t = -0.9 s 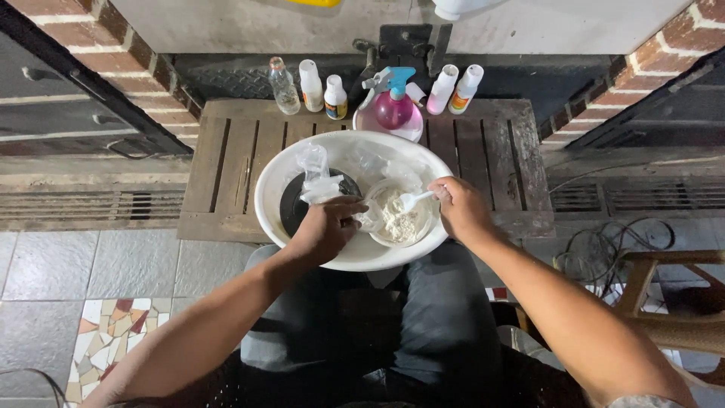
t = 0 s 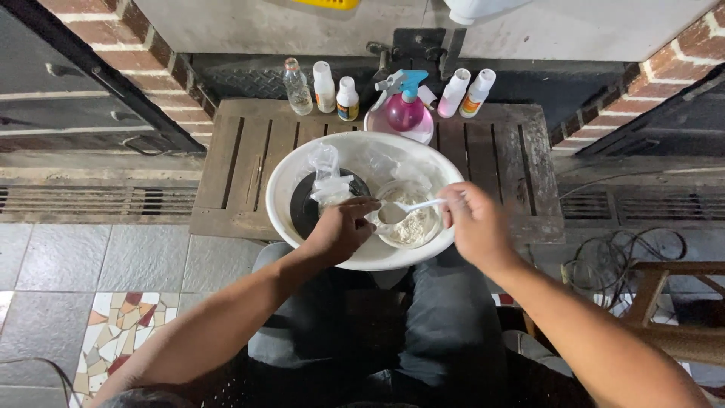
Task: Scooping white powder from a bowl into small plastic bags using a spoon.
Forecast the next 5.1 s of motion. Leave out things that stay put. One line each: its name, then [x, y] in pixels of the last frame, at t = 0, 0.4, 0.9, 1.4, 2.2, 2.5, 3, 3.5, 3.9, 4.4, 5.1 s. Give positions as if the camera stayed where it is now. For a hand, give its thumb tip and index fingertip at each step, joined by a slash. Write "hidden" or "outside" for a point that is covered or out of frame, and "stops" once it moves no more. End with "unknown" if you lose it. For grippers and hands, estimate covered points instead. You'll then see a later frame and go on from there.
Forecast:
white plastic spoon: [417, 206] [417, 204] [418, 200] [429, 197] [426, 195] [431, 193] [433, 194] [430, 197] [434, 190] [412, 211] [425, 199]
left hand: [371, 226]/[380, 206] [374, 228]/[382, 206] [364, 221]/[370, 200] [362, 222]/[369, 199] [362, 220]/[369, 198] [363, 220]/[369, 199] [363, 221]/[371, 200] [363, 221]/[371, 201] [366, 224]/[371, 204] [370, 226]/[377, 205] [360, 220]/[364, 199]
right hand: [444, 190]/[434, 198] [415, 226]/[410, 239] [460, 194]/[441, 196] [450, 195]/[441, 191] [448, 191]/[441, 188] [456, 191]/[443, 185] [457, 194]/[444, 187] [451, 191]/[442, 190] [476, 176]/[463, 180] [428, 208]/[419, 211] [448, 196]/[439, 192]

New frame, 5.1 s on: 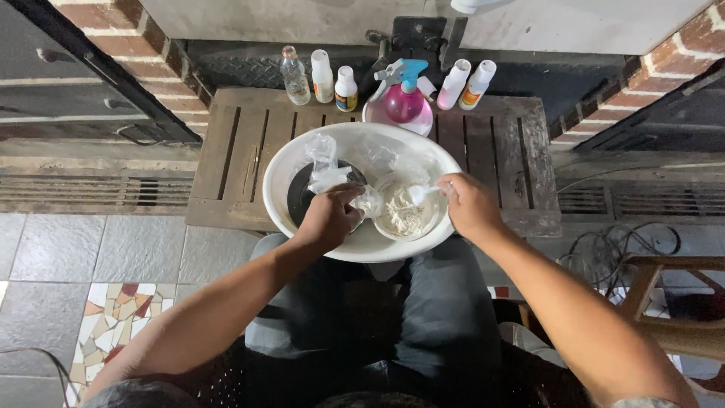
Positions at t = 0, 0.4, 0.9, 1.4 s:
right hand: [447, 188]/[438, 184] [460, 181]/[449, 178] [459, 184]/[448, 181] [465, 176]/[454, 178]

